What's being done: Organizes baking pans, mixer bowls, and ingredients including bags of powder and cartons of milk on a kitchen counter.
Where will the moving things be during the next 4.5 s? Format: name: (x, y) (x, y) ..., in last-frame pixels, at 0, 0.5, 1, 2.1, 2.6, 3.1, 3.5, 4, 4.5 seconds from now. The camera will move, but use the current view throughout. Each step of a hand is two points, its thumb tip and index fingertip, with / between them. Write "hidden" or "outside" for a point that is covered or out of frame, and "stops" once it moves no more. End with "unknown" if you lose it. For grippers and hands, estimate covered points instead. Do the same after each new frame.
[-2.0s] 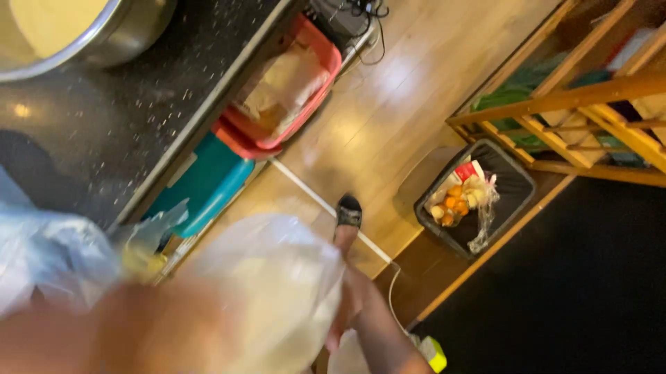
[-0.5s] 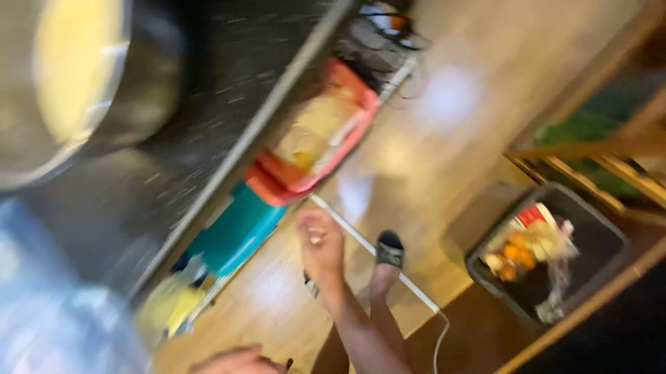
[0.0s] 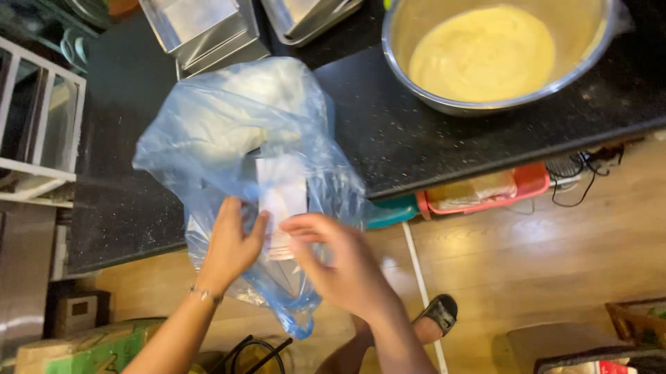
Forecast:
white powder bag with colorful label: (234, 119) (233, 107) (206, 182) (513, 279) (490, 195) (491, 156) stops
blue plastic bag: (250, 177) (260, 166) (246, 198) (349, 180) (349, 180) (349, 180) (237, 166) (263, 214) (440, 312)
white paper receipt: (282, 203) (282, 203) (282, 203) (282, 203) (282, 203) (282, 203) (282, 203) (352, 229) outside
left hand: (261, 210)/(253, 193) (230, 126)/(205, 107) (201, 145)/(199, 159) (346, 291)/(359, 261) unknown
right hand: (296, 244)/(292, 225) (259, 208)/(274, 157) (264, 113)/(300, 94) (492, 315)/(491, 293) (493, 190)/(503, 178) (479, 241)/(481, 239) (339, 201)/(361, 182) (381, 246)/(394, 222) (485, 353)/(483, 344)

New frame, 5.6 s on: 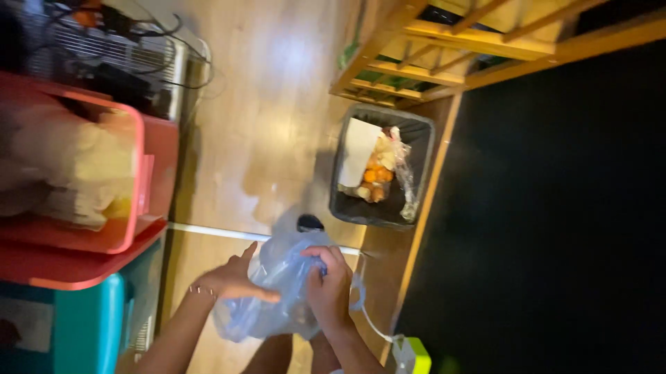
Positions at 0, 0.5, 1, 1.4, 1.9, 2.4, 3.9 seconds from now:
blue plastic bag: (279, 286) (247, 313) outside (208, 353) outside outside outside
left hand: (274, 303)/(250, 243) (207, 321)/(209, 304) (190, 354)/(190, 331) outside/(180, 366) outside outside outside
right hand: (318, 267)/(308, 253) outside/(264, 304) outside/(152, 343) (241, 304)/(231, 291) (148, 366)/(145, 370) (151, 349)/(135, 358) outside

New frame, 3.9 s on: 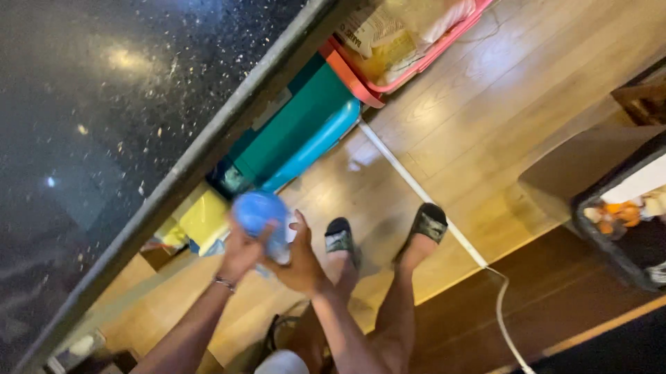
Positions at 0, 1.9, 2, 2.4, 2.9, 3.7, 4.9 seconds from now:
red plastic bin lid: (349, 78) (349, 78) (349, 78) (363, 76) (385, 44) (430, 56) hidden
right hand: (265, 253)/(292, 216) (363, 154)/(372, 151) (353, 125)/(368, 118) (307, 87)/(308, 66) (339, 49)/(338, 41) (475, 40)/outside unknown

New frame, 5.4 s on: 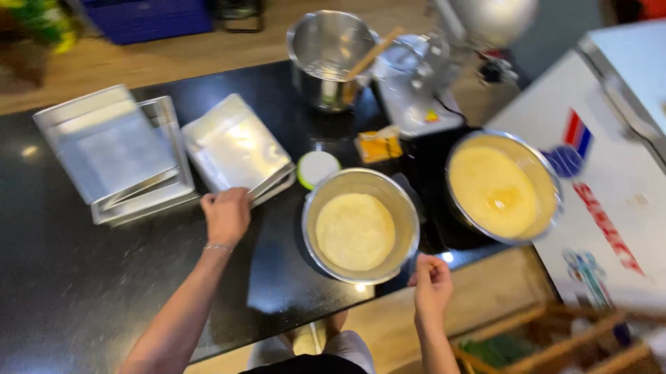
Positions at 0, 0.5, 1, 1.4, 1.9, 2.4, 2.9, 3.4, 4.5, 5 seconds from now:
shallow rectangular metal baking pan: (235, 148) (231, 145) (232, 153) (233, 165) (187, 185) stops
rectangular metal baking pan: (107, 143) (107, 143) (94, 142) (80, 110) (235, 146) (219, 149) (219, 150) (238, 181) stops
medium deep metal baking pan: (166, 156) (166, 156) (166, 156) (166, 156) (166, 156) (104, 157) (78, 119) (189, 130) outside outside
large deep metal baking pan: (146, 206) (146, 206) (146, 206) (146, 206) (146, 206) (146, 206) (146, 206) (146, 206) (89, 158) outside
left hand: (246, 195)/(245, 194) (253, 218)/(251, 202) (80, 184)/(73, 192) (71, 167)/(70, 177) (161, 173)/(169, 197) (92, 193)/(106, 208) (56, 171)/(76, 182) (165, 154)/(170, 171) (104, 199)/(120, 226) (80, 179)/(106, 180)
right hand: (419, 259)/(420, 261) (279, 182)/(282, 180) (275, 133)/(282, 146) (265, 135)/(273, 143) (268, 121)/(269, 132) (260, 147)/(259, 130) (256, 134)/(261, 127) (293, 120)/(287, 130) (303, 119)/(298, 121) (238, 156)/(242, 144)

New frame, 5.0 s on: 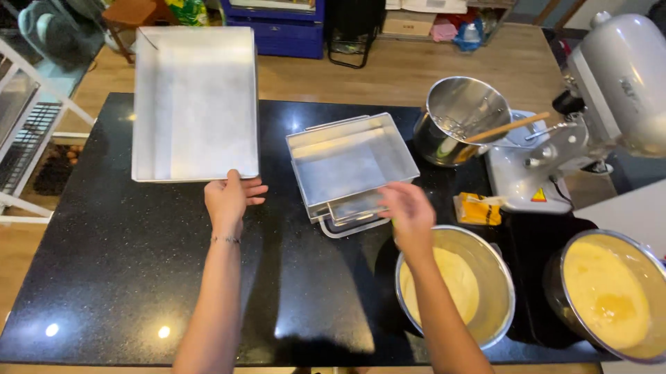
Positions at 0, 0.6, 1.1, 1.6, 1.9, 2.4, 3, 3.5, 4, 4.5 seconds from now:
shallow rectangular metal baking pan: (317, 213) hidden hidden (368, 180) (362, 178) (384, 176) stops
rectangular metal baking pan: (356, 210) (356, 210) (358, 184) (360, 163) (353, 153) (380, 155) stops
large deep metal baking pan: (196, 104) (369, 149) (351, 159) (304, 150) (298, 153) (329, 155) stops
metal tray with rounded corners: (352, 228) (352, 228) (358, 224) (328, 223) (323, 226) (347, 222) stops
steel bowl of pale batter: (454, 288) (454, 288) (454, 288) (454, 288) (455, 280) (374, 292) (355, 291) (351, 289) (351, 291) (357, 292)
green and white kitchen scale: (410, 216) (410, 216) (410, 216) (410, 216) (410, 216) (410, 216) (414, 209) (457, 261) (484, 266) (488, 237)
folded gray cloth: hidden hidden hidden (522, 267) (522, 267) (522, 267) (522, 267) (522, 267) (512, 249) (496, 255)
left hand: (236, 175)/(251, 180) (386, 258)/(385, 263) (338, 230)/(340, 232) (297, 222)/(290, 223) (293, 222)/(288, 227) (327, 254)/(332, 271) (306, 314)/(325, 317) (302, 314)/(318, 321) stops
right hand: (390, 197)/(391, 184) (418, 173)/(416, 154) (425, 182)/(432, 175) (541, 307)/(541, 304) (555, 300)/(525, 289) (488, 275)/(458, 274) (413, 223)/(441, 195) (462, 279)/(471, 243) (481, 273)/(511, 253) (484, 249)/(499, 221)

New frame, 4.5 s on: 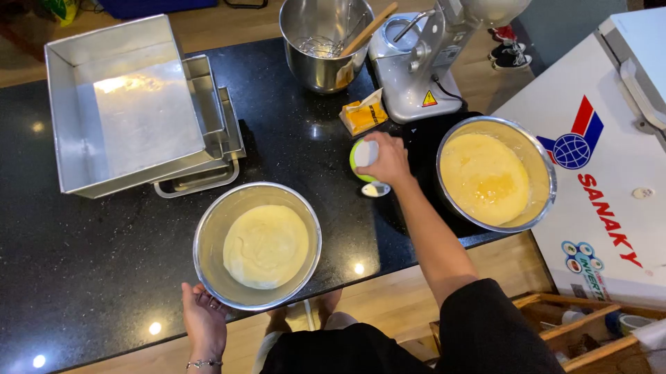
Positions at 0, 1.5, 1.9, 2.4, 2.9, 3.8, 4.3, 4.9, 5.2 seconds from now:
steel bowl of pale batter: (257, 246) (275, 226) (303, 202) (277, 217) (263, 228) (307, 208) (307, 208) hidden hidden
green and white kitchen scale: (367, 159) (376, 157) (376, 157) (366, 133) (361, 129) (361, 129) (361, 129) hidden hidden
folded gray cloth: (373, 175) (386, 175) (386, 175) (386, 175) (386, 175) hidden hidden hidden hidden
left hand: (184, 287)/(204, 289) (214, 249)/(235, 244) (244, 227)/(264, 233) (210, 254)/(235, 256) (195, 263)/(216, 269) (242, 229)/(231, 231) (456, 190)/(443, 180) (630, 108)/(622, 103) (652, 81)/(643, 76)
right hand: (359, 172)/(368, 140) (477, 236)/(461, 233) (412, 225)/(417, 218) (356, 165)/(361, 137) (354, 181)/(364, 165) (379, 257)/(381, 251) (505, 188)/(502, 186) outside/(661, 134) outside

